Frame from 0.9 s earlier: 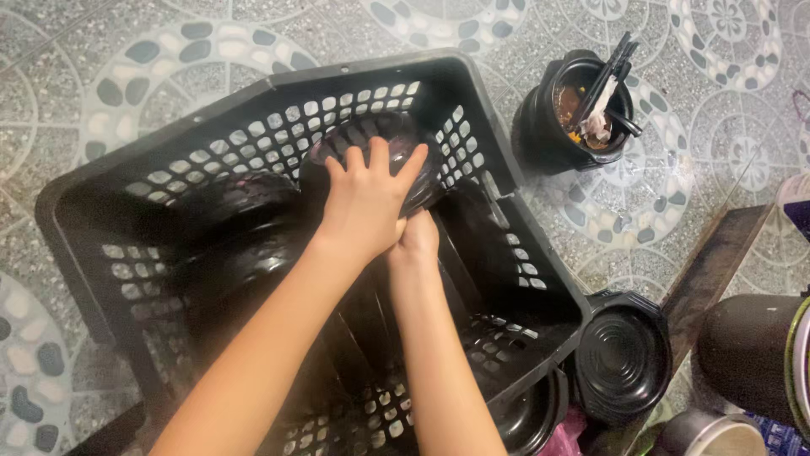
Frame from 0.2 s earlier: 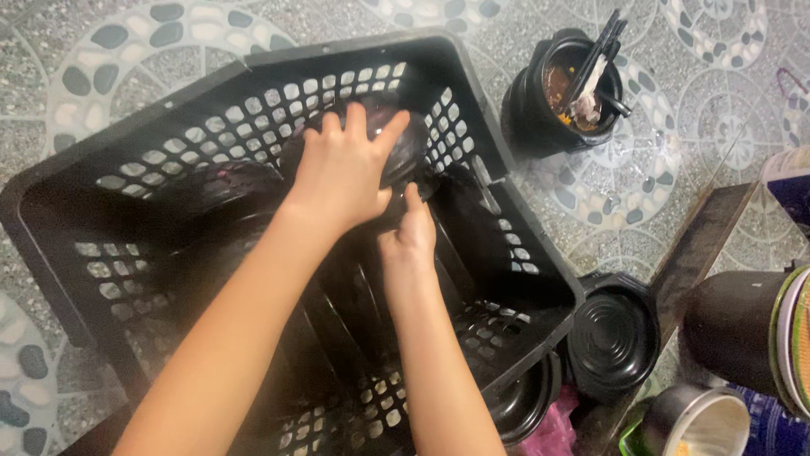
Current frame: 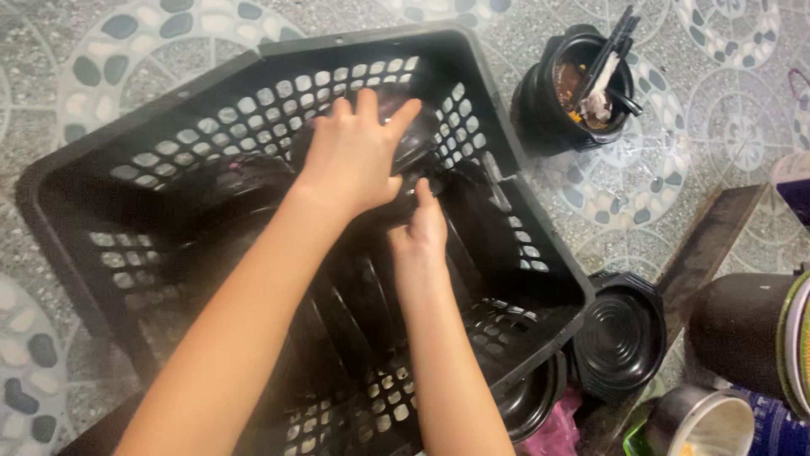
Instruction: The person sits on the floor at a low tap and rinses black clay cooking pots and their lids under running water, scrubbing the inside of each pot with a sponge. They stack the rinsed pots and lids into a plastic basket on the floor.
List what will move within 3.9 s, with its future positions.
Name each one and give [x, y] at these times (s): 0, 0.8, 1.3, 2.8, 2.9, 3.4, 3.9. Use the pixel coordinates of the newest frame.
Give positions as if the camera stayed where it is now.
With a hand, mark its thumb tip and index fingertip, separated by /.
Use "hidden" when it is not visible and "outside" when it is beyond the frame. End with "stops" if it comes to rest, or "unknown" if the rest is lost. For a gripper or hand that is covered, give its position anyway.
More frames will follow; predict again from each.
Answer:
left hand: [389, 179]/[413, 101] [410, 172]/[425, 98] [414, 176]/[427, 101] [408, 357]/[409, 291] [395, 410]/[402, 341] outside/[508, 442] outside
right hand: [424, 181]/[406, 175] [435, 170]/[419, 166] [435, 170]/[422, 167] [472, 299]/[456, 282] [486, 352]/[463, 339] outside/[499, 436] outside

